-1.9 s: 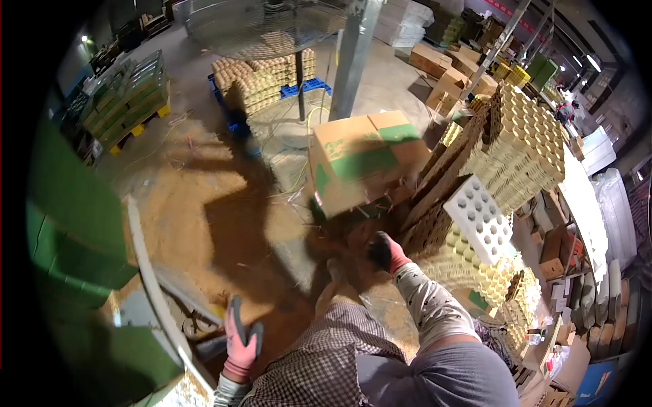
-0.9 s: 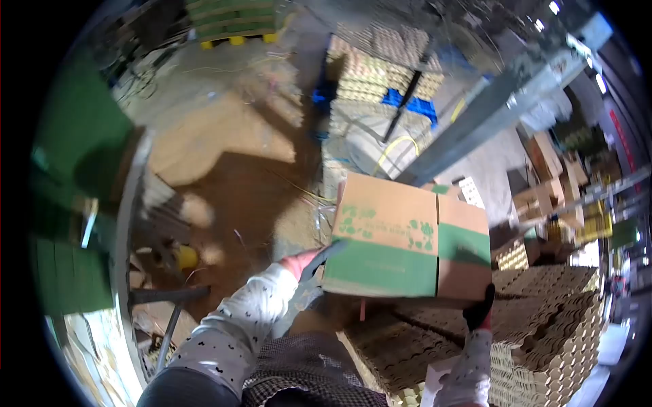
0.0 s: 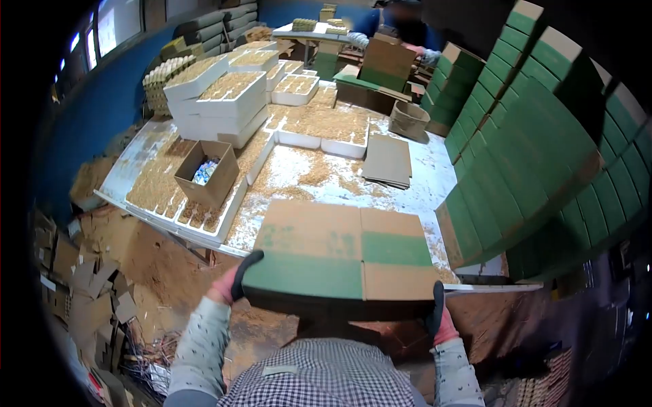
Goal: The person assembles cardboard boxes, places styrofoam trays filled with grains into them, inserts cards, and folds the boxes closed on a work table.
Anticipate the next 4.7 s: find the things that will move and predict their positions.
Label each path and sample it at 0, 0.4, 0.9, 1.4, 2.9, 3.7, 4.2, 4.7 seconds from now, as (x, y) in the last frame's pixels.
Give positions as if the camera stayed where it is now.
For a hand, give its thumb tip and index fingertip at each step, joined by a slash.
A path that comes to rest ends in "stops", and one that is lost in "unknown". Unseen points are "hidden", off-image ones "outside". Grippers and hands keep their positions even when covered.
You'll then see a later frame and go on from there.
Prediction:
stack of flattened green and brown cartons: (342, 254) (329, 193) (259, 200) stops
green and brown cardboard box: hidden hidden (326, 216) (328, 135) (326, 173) (323, 166) stops
foam tray filled with grain: (232, 92) (232, 92) (232, 92) (232, 92) (230, 89) (318, 114) (312, 159) (326, 160)
left hand: (258, 253)/(271, 256) (330, 177)/(329, 156) (325, 171)/(320, 156) (296, 179)/(302, 166) (229, 120)/(220, 114) (270, 119)/(272, 110) (198, 132)/(192, 131) (173, 159)/(169, 155)
right hand: (434, 292)/(421, 282) (392, 232)/(394, 230) (412, 211)/(413, 213) (346, 88)/(355, 76) (357, 192)/(352, 181) (372, 132)/(373, 123) (352, 168)/(361, 147) (384, 106)/(384, 111)

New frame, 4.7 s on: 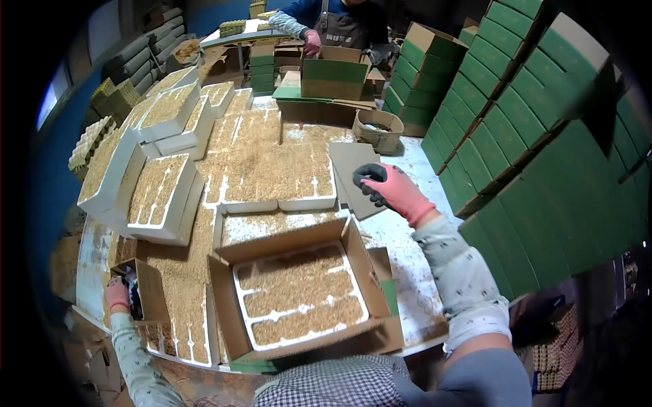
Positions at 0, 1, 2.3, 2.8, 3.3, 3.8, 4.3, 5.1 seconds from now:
green and brown cardboard box: (301, 290) (301, 290) (646, 212) hidden hidden hidden hidden (648, 248)
left hand: (125, 282)/(119, 276) (238, 343)/(227, 296) (565, 149)/(557, 127) (513, 308)/(528, 288) outside outside outside outside
right hand: (362, 180)/(361, 182) (365, 274)/(360, 250) (634, 231)/(637, 217) (481, 362)/(482, 355) outside outside outside outside/(460, 406)

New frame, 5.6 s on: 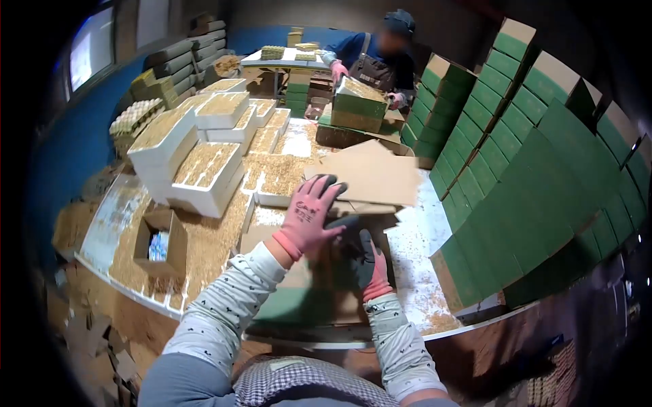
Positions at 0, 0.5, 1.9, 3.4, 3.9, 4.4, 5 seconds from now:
bundle of cardboard sheets: (365, 181) (323, 179) stops
green and brown cardboard box: (311, 285) (318, 275) (319, 281) (318, 245) stops
foam tray filled with grain: (207, 166) (207, 166) (207, 166) (319, 232) (314, 257) (314, 257) hidden
cardboard insert sheet: hidden hidden hidden hidden (375, 185) (378, 190) (324, 232)
left hand: (344, 233)/(340, 192) (299, 238)/(299, 219) (275, 231)/(266, 217) (251, 241)/(233, 214) (154, 237)/(146, 230) (256, 234)/(259, 211) (272, 259)/(277, 218)
right hand: (369, 245)/(359, 242) (402, 261)/(412, 251) (365, 249)/(365, 233) (378, 250)/(375, 224) (348, 247)/(350, 237) (382, 204)/(388, 206) (379, 235)/(380, 223)

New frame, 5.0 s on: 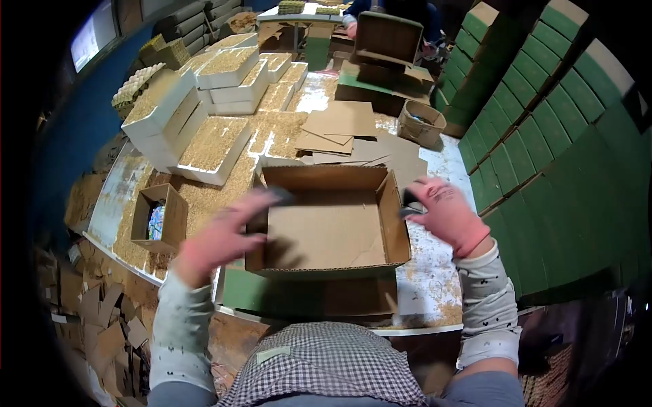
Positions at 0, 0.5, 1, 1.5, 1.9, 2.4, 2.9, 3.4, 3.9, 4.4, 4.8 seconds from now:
green and brown cardboard box: (326, 224) (320, 238) hidden (650, 161) (644, 164) stops
green and brown cardboard box: hidden hidden hidden hidden (331, 260) (285, 237) (323, 234) (319, 256) (320, 226) (313, 221) (318, 234)
foam tray filled with grain: (214, 146) (214, 146) (214, 146) (214, 146) (214, 146) (214, 146) (214, 146) (214, 146) (213, 146) (225, 127) (313, 176)
left hand: (266, 250)/(272, 201) (285, 255)/(275, 218) (616, 115)/(606, 94) (599, 124)/(596, 116) (310, 216)/(309, 204) (287, 281)/(289, 259) (278, 222)/(276, 189) (273, 195)/(264, 177) (214, 172)/(199, 180) (199, 151)/(197, 150) (233, 202)/(241, 174)
right hand: (398, 227)/(401, 211) (363, 276)/(392, 242) unknown

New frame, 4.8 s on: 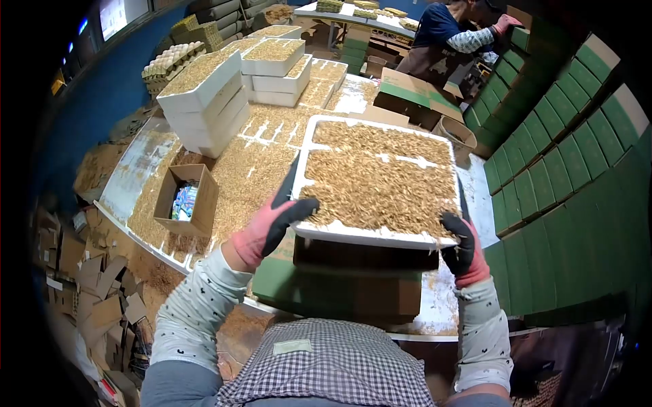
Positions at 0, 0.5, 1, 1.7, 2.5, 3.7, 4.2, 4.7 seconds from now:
green and brown cardboard box: (367, 256) (367, 256) (367, 256) (367, 256) (351, 234) hidden hidden hidden
foam tray filled with grain: (379, 181) (355, 219) (363, 225) (363, 225) hidden hidden hidden hidden
cardboard insert sheet: hidden hidden (440, 174) (391, 155) (338, 230) hidden hidden hidden
left hand: (305, 196)/(309, 168) (197, 182)/(188, 170) (177, 192)/(172, 186) (334, 182)/(340, 155) (314, 255)/(296, 207) (625, 148)/(623, 144) unknown
right hand: (455, 228)/(451, 203) (404, 242)/(403, 223) (453, 186)/(456, 184) (439, 206)/(428, 184) (390, 235)/(401, 223) unknown

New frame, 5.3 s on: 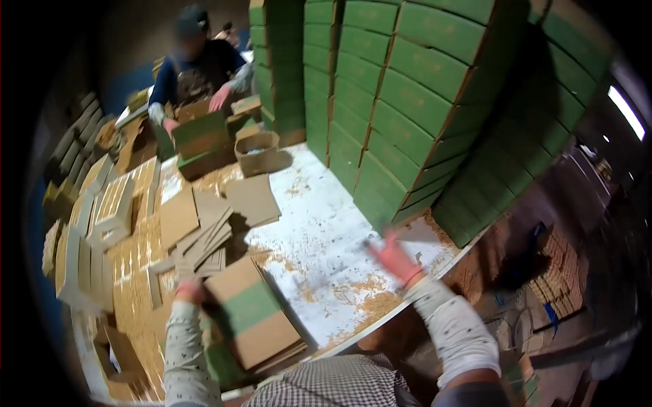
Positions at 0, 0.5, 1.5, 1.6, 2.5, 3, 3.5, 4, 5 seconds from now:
green and brown cardboard box: (253, 313) (169, 331) (189, 340) (187, 343) (181, 327) (181, 333) stops
foam tray filled with grain: hidden hidden (134, 381) (134, 381) (145, 372) (116, 308) (156, 335) (186, 322) (186, 322)
cardboard insert sheet: hidden hidden hidden hidden hidden hidden hidden (172, 226) (245, 169)
small brown box of cards: (117, 361) (117, 361) (117, 361) (117, 361) (117, 361) (117, 361) (117, 361) (128, 371) (143, 376)
left hand: (217, 296)/(211, 277) (172, 337)/(147, 311) (141, 296)/(131, 288) (137, 316)/(133, 308) (153, 391)/(149, 402) (112, 364)/(108, 349) (127, 339)/(110, 327) (142, 381)/(130, 367) (121, 373)/(120, 370)
right hand: (364, 245)/(385, 219) (179, 313)/(187, 278) (192, 298)/(187, 269) (197, 304)/(201, 282) (229, 345)/(215, 334) (173, 313)/(169, 285) (182, 332)/(177, 299) (177, 259)/(184, 249) (275, 139)/(281, 130)

